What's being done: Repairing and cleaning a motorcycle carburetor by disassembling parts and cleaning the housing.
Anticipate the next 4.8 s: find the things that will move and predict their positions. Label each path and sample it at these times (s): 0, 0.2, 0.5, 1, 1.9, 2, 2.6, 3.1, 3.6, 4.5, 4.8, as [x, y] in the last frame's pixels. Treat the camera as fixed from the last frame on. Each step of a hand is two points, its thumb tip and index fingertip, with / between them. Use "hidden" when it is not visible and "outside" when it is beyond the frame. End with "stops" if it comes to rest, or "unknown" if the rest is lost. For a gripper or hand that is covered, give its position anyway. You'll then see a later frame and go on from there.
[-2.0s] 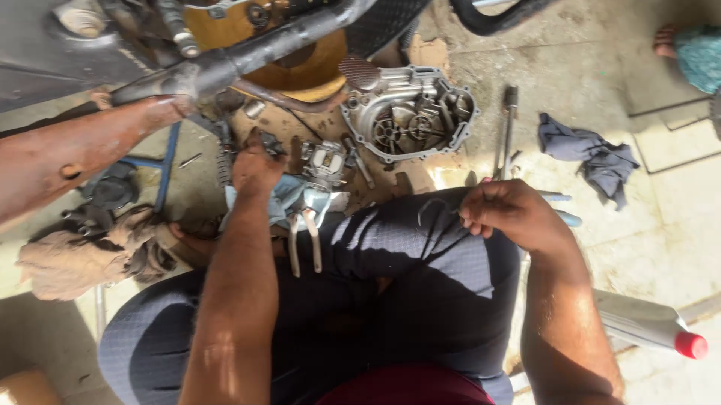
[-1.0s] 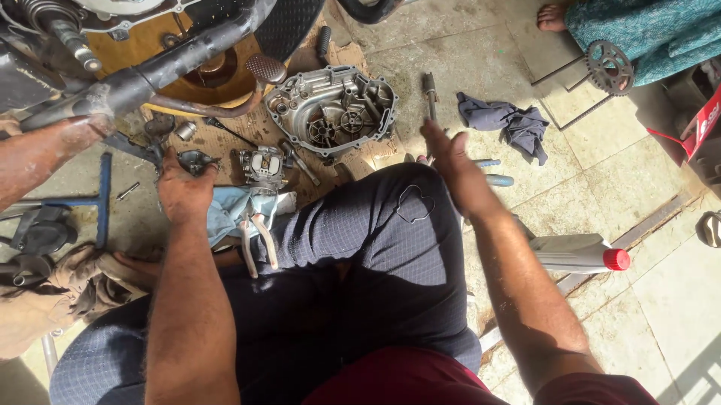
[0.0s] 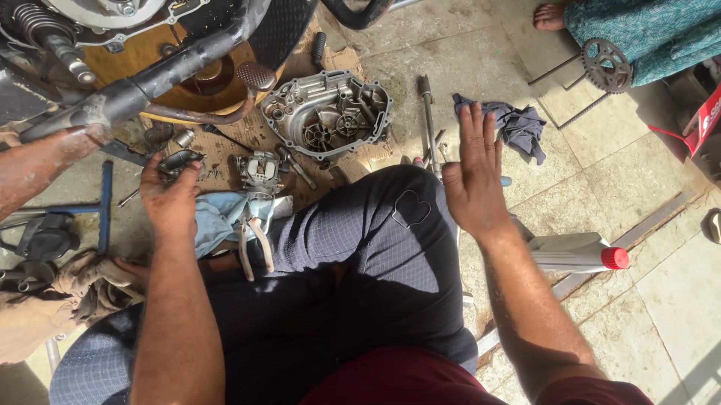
metal carburetor float bowl: [180, 162] [184, 164] [214, 192] [245, 208] [257, 212] stops
thin black rubber gasket: [410, 208] [410, 208] [410, 208] [399, 213] [252, 216] [249, 219] [238, 220] [219, 223] [231, 218] [238, 215] [241, 216]
left hand: [197, 164]/[161, 149] [205, 171]/[172, 151] [238, 211]/[194, 165] [275, 239]/[225, 177] [249, 262]/[248, 176] [253, 260]/[249, 176] [245, 261]/[247, 175] [252, 259]/[249, 174] [237, 250]/[246, 173] [241, 234]/[244, 172] [245, 237]/[245, 174]
right hand: [447, 165]/[465, 109] [366, 205]/[384, 155] [438, 168]/[444, 151] [420, 213]/[425, 210] [290, 207]/[292, 202] [289, 207]/[290, 202] [287, 210]/[286, 205] [284, 212]/[283, 206] [290, 207]/[290, 202] stops

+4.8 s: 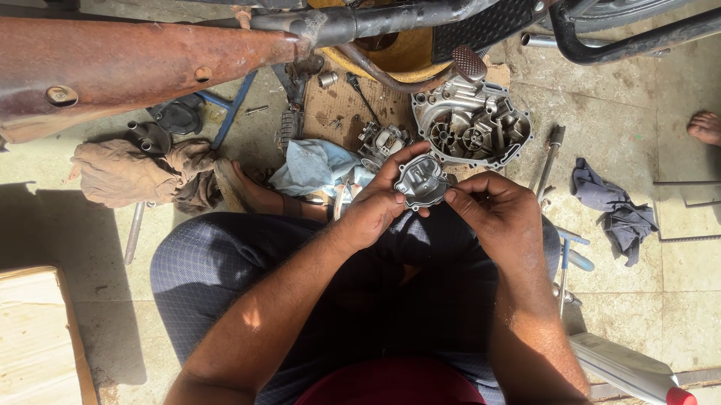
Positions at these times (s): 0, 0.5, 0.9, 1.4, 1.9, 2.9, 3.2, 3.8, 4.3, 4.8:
metal carburetor float bowl: [421, 181] [422, 211] [425, 232] [424, 231] [422, 230] [408, 199] [402, 198] [399, 193] [400, 202] [402, 192]
thin black rubber gasket: [429, 183] [426, 202] [423, 224] [423, 224] [424, 223] [418, 192] [407, 194] [404, 192] [401, 200] [402, 192]
left hand: [402, 200]/[423, 145] [381, 154]/[443, 197] [403, 168]/[451, 225] [411, 188]/[445, 226] [409, 198]/[445, 225] [393, 186]/[421, 182] [389, 185]/[410, 172] [395, 177]/[410, 162] [388, 203]/[402, 172] [392, 180]/[406, 165]
right hand: [450, 196]/[455, 191] [445, 192]/[452, 180] [435, 220]/[444, 206] [439, 224]/[446, 210] [441, 228]/[446, 215] [442, 188]/[437, 177] [425, 184]/[423, 178] [419, 183]/[420, 183] [413, 187]/[411, 177] [421, 181]/[420, 180]

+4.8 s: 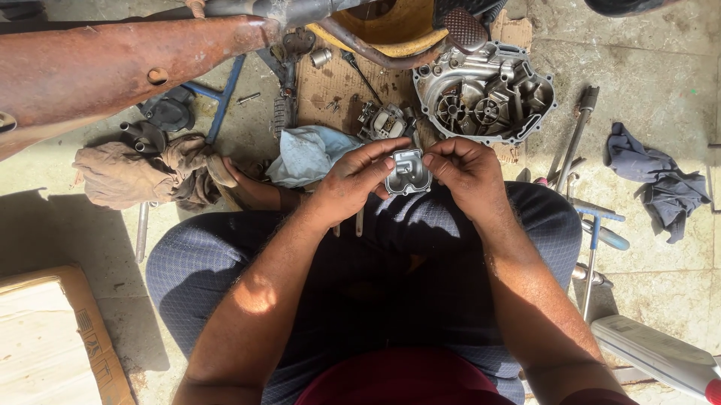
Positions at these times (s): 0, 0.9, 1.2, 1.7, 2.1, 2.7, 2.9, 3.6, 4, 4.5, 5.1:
metal carburetor float bowl: [407, 172] [403, 175] [401, 173] [398, 162] [401, 157] [402, 156] [403, 155] [400, 153] [403, 154] [398, 154] [286, 102]
thin black rubber gasket: [407, 172] [402, 175] [400, 173] [398, 162] [400, 157] [401, 156] [402, 156] [398, 153] [401, 154] [396, 154] hidden
left hand: [393, 161]/[409, 142] [396, 159]/[406, 149] [394, 157]/[405, 143] [386, 150]/[396, 132] [394, 169]/[395, 122] [395, 180]/[391, 120] [396, 181]/[391, 120] [393, 181]/[390, 116] [378, 170]/[390, 122] [383, 152]/[392, 123] [267, 93]/[270, 76]
right hand: [428, 159]/[427, 157] [419, 158]/[420, 162] [417, 154]/[418, 158] [422, 155]/[415, 148] [420, 166]/[417, 141] [405, 173]/[413, 141] [408, 169]/[415, 139] [407, 171]/[412, 137] [422, 164]/[417, 133] [419, 151]/[410, 137] [446, 117]/[431, 112]

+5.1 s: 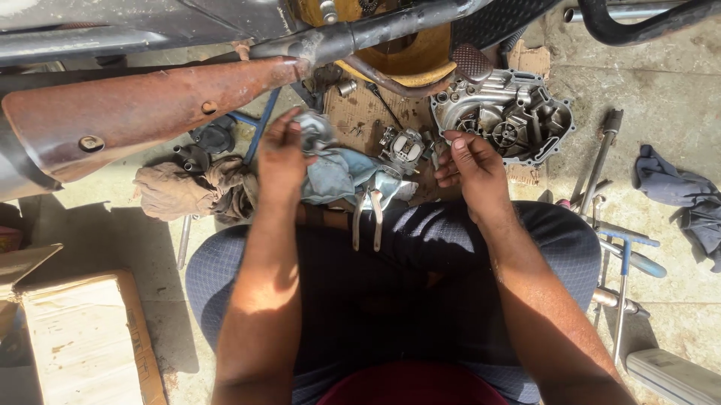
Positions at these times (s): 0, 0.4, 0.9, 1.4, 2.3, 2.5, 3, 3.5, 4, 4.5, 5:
metal carburetor float bowl: [312, 132] [267, 143] [265, 139] [267, 130] stops
metal carburetor body: [403, 149] [403, 149] [397, 155] [390, 152] [380, 164] [377, 161] [380, 156] [381, 155] [357, 166] [398, 124] [420, 126]
white plastic carburetor float: [407, 146] [407, 146] [401, 153] [393, 150] [386, 178] [385, 178] [387, 175] [390, 170] [401, 163] [414, 155] hidden
left hand: [297, 125]/[301, 110] [250, 139]/[253, 134] [256, 141]/[251, 140] [256, 129]/[235, 138] [331, 147]/[376, 147] [335, 147]/[369, 142] [338, 149]/[370, 138] [338, 145]/[375, 143] [302, 143]/[358, 122] [333, 147]/[355, 107] [390, 189]/[378, 116]
right hand: [458, 140]/[445, 136] [455, 139]/[454, 130] [395, 188]/[418, 129] [393, 184]/[413, 129] [389, 198]/[402, 131] [385, 189]/[401, 133] [387, 191]/[404, 130] [388, 196]/[403, 127] [387, 195]/[395, 148] [418, 130]/[406, 110] [451, 129]/[394, 111]

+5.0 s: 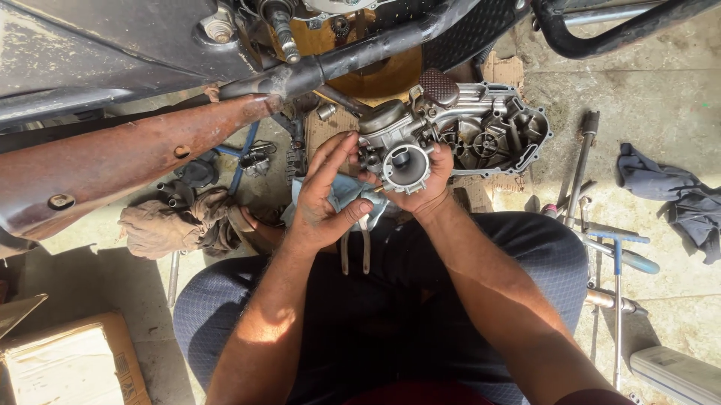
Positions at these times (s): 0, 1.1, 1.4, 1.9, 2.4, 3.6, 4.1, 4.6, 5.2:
metal carburetor body: [397, 146] [342, 155] [328, 167] [330, 170] [355, 148] [348, 165] [334, 161] [323, 161] [321, 161]
white plastic carburetor float: hidden [345, 188] [340, 205] [338, 208] [365, 171] [372, 166] [361, 163] [351, 164] [348, 165]
left hand: [374, 210]/[355, 139] [334, 165]/[322, 137] [300, 167]/[324, 146] [296, 161]/[334, 150] [337, 176]/[320, 131] [342, 154]/[317, 150] [326, 146]/[303, 132] [309, 143]/[306, 137] [308, 142]/[305, 136]
right hand: [433, 142]/[375, 128] [377, 167]/[355, 129] [371, 194]/[352, 144] [365, 205]/[352, 150] [391, 137]/[368, 139] [386, 155]/[368, 151] [378, 160]/[357, 151] [378, 181]/[391, 179] [367, 191]/[362, 161]

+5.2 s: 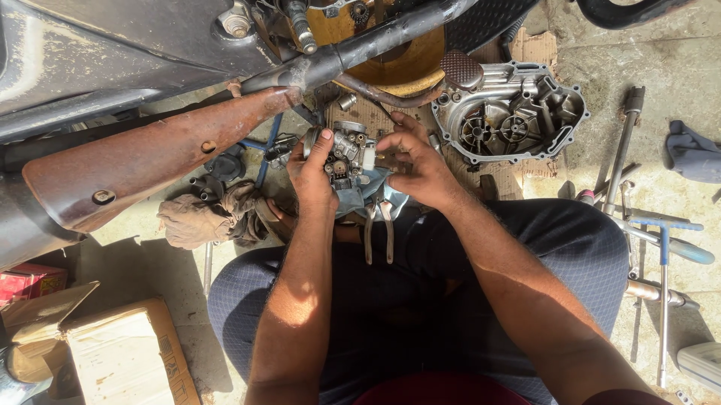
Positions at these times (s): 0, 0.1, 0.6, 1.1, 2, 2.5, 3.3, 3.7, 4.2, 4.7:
metal carburetor body: [340, 152] [340, 151] [339, 151] [343, 156] [340, 154] [335, 153] [331, 148] [333, 146] [327, 142] [324, 140]
white plastic carburetor float: [367, 155] [367, 155] [364, 152] [360, 154] [355, 149] [351, 147] [356, 148] [369, 148] [387, 139] [392, 148]
small metal float pin: hidden hidden hidden [381, 145] [405, 141] [400, 138] hidden hidden hidden hidden
left hand: [326, 133]/[324, 128] [326, 133]/[324, 129] [321, 132]/[322, 132] [311, 130]/[331, 129] [308, 130]/[327, 132] [306, 129]/[321, 130] [306, 131]/[313, 125] [307, 132]/[313, 125] [299, 131]/[306, 129] [297, 132]/[304, 129]
right hand: [388, 182]/[381, 151] [387, 173]/[400, 164] [381, 177]/[392, 165] [388, 149]/[383, 135] [406, 151]/[407, 135] [398, 143]/[401, 136] [352, 162]/[358, 127] [367, 165]/[364, 129] [379, 158]/[395, 125] [399, 150]/[398, 139]

